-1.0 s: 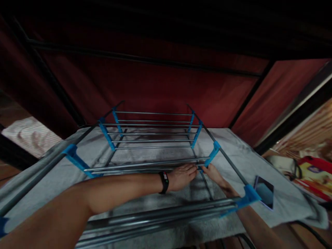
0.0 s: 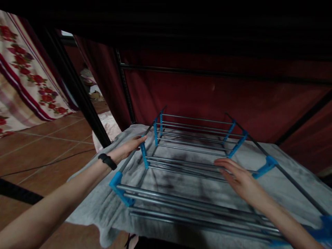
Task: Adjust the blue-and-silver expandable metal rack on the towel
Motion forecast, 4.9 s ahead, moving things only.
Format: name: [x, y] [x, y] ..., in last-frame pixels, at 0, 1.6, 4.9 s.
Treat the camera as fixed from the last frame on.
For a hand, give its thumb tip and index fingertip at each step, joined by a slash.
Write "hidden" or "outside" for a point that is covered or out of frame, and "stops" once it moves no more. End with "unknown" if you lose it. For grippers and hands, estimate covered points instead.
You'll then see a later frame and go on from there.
right hand: [226, 173]/[217, 167] [156, 158]/[159, 160] [248, 192]/[243, 190]

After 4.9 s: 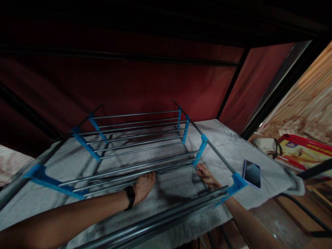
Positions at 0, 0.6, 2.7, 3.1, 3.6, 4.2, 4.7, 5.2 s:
silver metal rod: [143, 168] [145, 164] [122, 153] [124, 156] [127, 157] [125, 158] stops
left hand: [146, 182]/[154, 176] [144, 170]/[144, 166] [127, 155]/[130, 157] [130, 158]/[132, 160] [133, 159]/[133, 163] [132, 161]/[134, 163] [132, 161]/[135, 161] [132, 164]/[135, 163]
right hand: [198, 172]/[194, 172] [197, 172]/[192, 169] [218, 144]/[215, 142] [210, 139]/[206, 136] [204, 142]/[200, 137] stops

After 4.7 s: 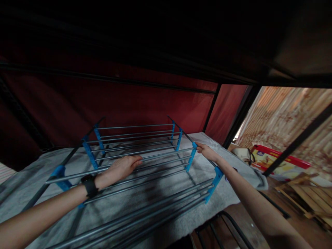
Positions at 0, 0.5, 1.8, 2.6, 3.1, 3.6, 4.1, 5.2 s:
blue-and-silver metal rack: [145, 171] [145, 170] [142, 175] [140, 175] [139, 176] [140, 176] stops
silver metal rod: [135, 161] [135, 162] [146, 160] [145, 162] [135, 165] [129, 165] [131, 165] [134, 164]
left hand: [142, 162]/[142, 163] [142, 164]/[142, 165] [119, 154]/[123, 150] [68, 178]/[71, 174] [68, 181]/[72, 174] [67, 169]/[78, 169] [65, 167]/[80, 169] [67, 167]/[74, 169]
right hand: [195, 148]/[192, 144] [195, 148]/[191, 144] [160, 160]/[155, 158] [161, 161]/[156, 159] [118, 173]/[113, 169] [63, 188]/[68, 177] [56, 187]/[69, 180] [65, 184]/[71, 182]

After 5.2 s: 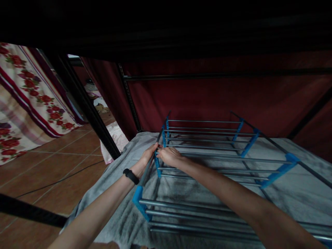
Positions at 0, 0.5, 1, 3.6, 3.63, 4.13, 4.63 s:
right hand: [157, 156]/[159, 156] [156, 156]/[158, 151] [177, 172]/[175, 168] [160, 165]/[157, 164] [160, 165]/[158, 164] [163, 169]/[161, 162] [167, 160]/[164, 155]

